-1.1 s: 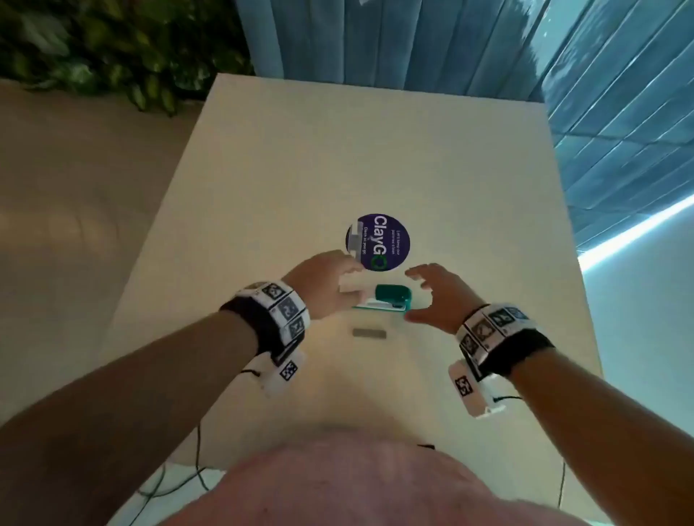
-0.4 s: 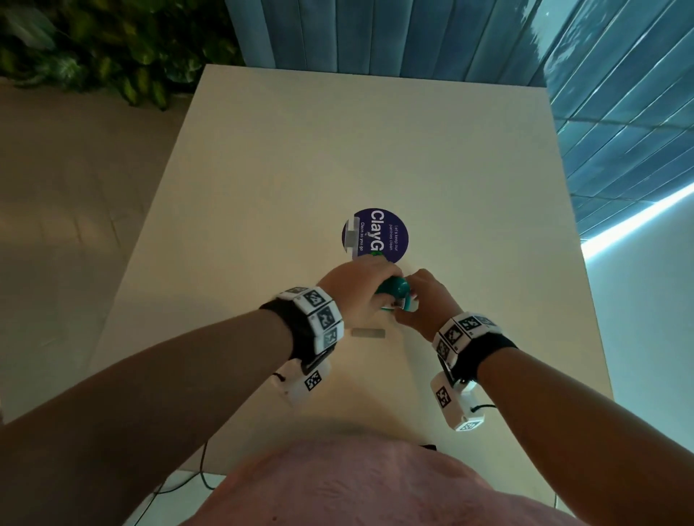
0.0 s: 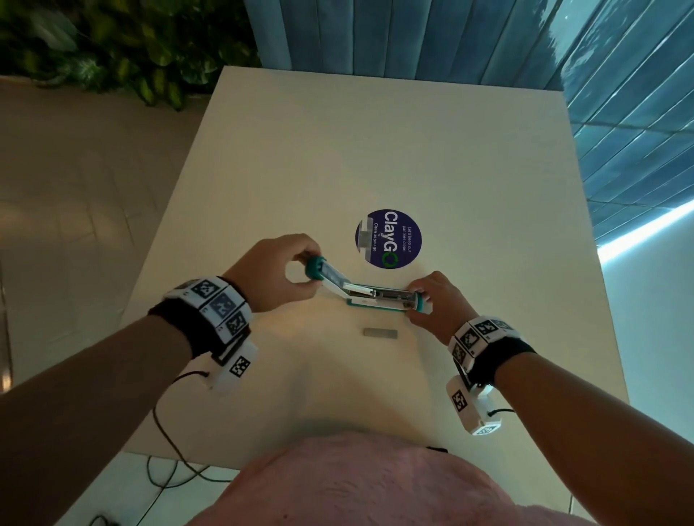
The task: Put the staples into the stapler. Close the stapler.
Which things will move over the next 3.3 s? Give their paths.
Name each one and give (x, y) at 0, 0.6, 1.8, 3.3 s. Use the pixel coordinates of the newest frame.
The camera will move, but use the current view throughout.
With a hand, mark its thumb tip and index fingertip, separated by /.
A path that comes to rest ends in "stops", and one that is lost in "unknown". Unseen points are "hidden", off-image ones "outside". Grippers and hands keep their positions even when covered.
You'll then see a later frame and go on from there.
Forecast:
teal and white stapler: (367, 292) (351, 298) stops
gray strip of staples: (381, 333) (381, 333) (404, 295) (396, 302)
left hand: (318, 284)/(321, 261) (290, 306)/(292, 288) (289, 306)/(291, 288) (292, 300)/(295, 280)

